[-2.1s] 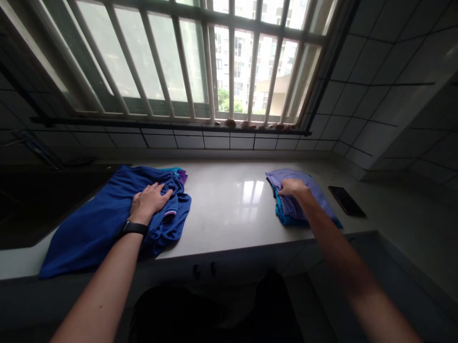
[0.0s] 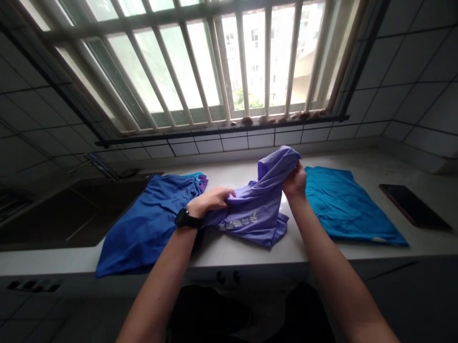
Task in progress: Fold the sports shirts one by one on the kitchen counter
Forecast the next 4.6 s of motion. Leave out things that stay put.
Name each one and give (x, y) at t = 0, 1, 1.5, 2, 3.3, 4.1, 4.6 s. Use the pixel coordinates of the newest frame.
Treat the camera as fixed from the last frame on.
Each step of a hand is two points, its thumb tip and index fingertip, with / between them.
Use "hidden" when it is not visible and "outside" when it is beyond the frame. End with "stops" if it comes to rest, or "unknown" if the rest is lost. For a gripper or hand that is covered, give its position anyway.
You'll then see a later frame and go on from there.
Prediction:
left hand: (229, 205)/(237, 198) (227, 189)/(228, 182) (226, 197)/(226, 197) (225, 180)/(224, 183) (230, 193)/(230, 193) (228, 190)/(228, 197) (224, 186)/(223, 188)
right hand: (293, 153)/(286, 160) (256, 179)/(258, 181) (275, 160)/(273, 172) (285, 164)/(288, 164) (274, 160)/(271, 167) (253, 213)/(255, 206) (276, 168)/(271, 172)

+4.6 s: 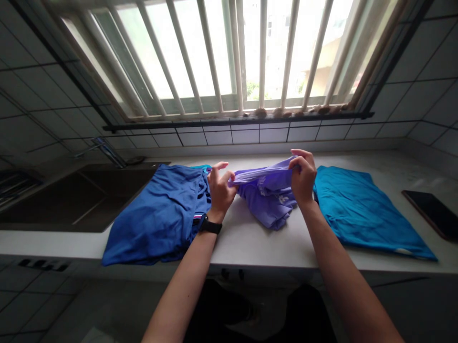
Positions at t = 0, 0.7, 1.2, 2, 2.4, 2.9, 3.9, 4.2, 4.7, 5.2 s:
lavender sports shirt with white lettering: (269, 192) (272, 191) (267, 187) (265, 180) (281, 185) (267, 182) (265, 185) (261, 182) (261, 185) (261, 193)
left hand: (235, 180)/(234, 182) (238, 188)/(237, 193) (218, 172)/(221, 178) (220, 166)/(226, 170) (253, 193)/(249, 174) (213, 176)/(219, 169) unknown
right hand: (293, 165)/(288, 169) (301, 150)/(283, 159) (304, 151)/(302, 167) (305, 155)/(306, 152) (311, 150)/(309, 166) (318, 147)/(308, 166) (305, 154)/(303, 167) (297, 157)/(298, 155) (287, 169)/(295, 150) (283, 176)/(289, 176)

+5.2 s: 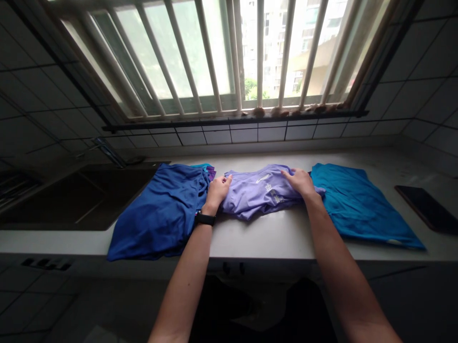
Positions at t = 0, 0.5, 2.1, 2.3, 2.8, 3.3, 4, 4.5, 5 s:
lavender sports shirt with white lettering: (260, 191) (256, 195) (272, 214) (270, 225) stops
left hand: (234, 180)/(229, 184) (237, 182)/(228, 184) (240, 209)/(243, 195) (244, 184)/(246, 180) (249, 190)/(248, 174) (242, 188)/(240, 181) (244, 182)/(228, 178) (222, 171)/(218, 169) (226, 186)/(232, 182)

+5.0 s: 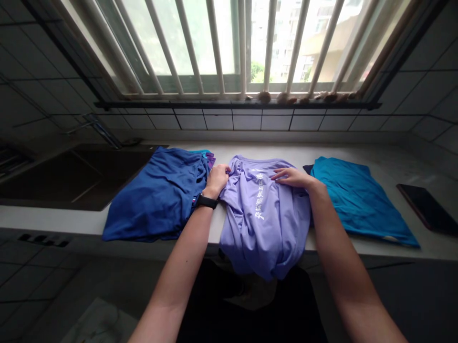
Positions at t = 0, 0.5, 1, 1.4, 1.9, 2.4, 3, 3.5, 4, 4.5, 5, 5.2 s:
left hand: (225, 174)/(231, 171) (239, 178)/(243, 170) (239, 180)/(244, 178) stops
right hand: (277, 179)/(271, 178) (283, 174)/(279, 167) (288, 176)/(282, 167) (296, 173)/(296, 168) (305, 169)/(303, 160) (302, 179)/(296, 169) (309, 171)/(303, 160) (308, 173)/(300, 165) (307, 175)/(299, 167) stops

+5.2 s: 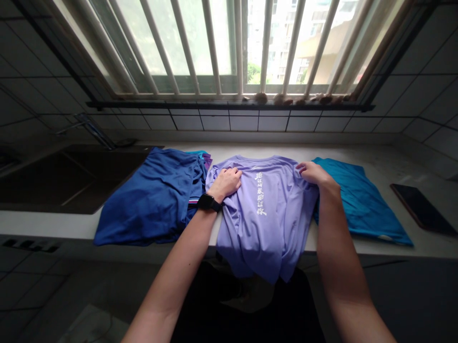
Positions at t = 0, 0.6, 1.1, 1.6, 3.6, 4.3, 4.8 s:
left hand: (239, 180)/(241, 178) (239, 179)/(241, 178) (239, 179)/(241, 177) (238, 179)/(240, 178) (189, 164)/(189, 162) (183, 166)/(178, 160) (191, 172)/(186, 162)
right hand: (303, 177)/(295, 170) (303, 177)/(295, 170) (303, 167)/(301, 167) (303, 175)/(299, 170) (303, 174)/(299, 170) (314, 167)/(310, 160) (320, 179)/(322, 163)

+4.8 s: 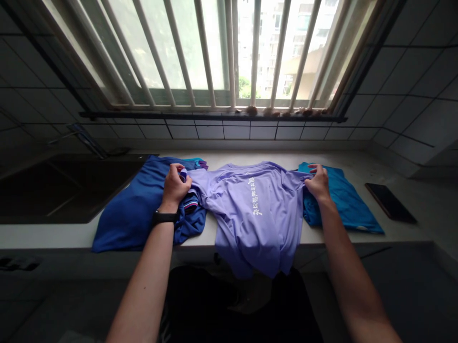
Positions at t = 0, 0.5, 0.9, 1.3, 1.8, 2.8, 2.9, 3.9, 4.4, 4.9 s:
left hand: (189, 178)/(184, 168) (196, 182)/(194, 175) (183, 178)/(183, 171) (191, 177)/(186, 165) (221, 207)/(218, 205) (215, 187)/(216, 185) (219, 195)/(219, 191) (217, 242)/(219, 245) (197, 230)/(212, 228) (216, 245)/(216, 238)
right hand: (307, 181)/(308, 167) (299, 181)/(302, 174) (303, 179)/(304, 172) (296, 179)/(301, 168) (298, 175)/(297, 166) (265, 181)/(268, 169) (267, 186)/(269, 175) (301, 243)/(291, 241) (318, 244)/(296, 233) (339, 261)/(330, 271)

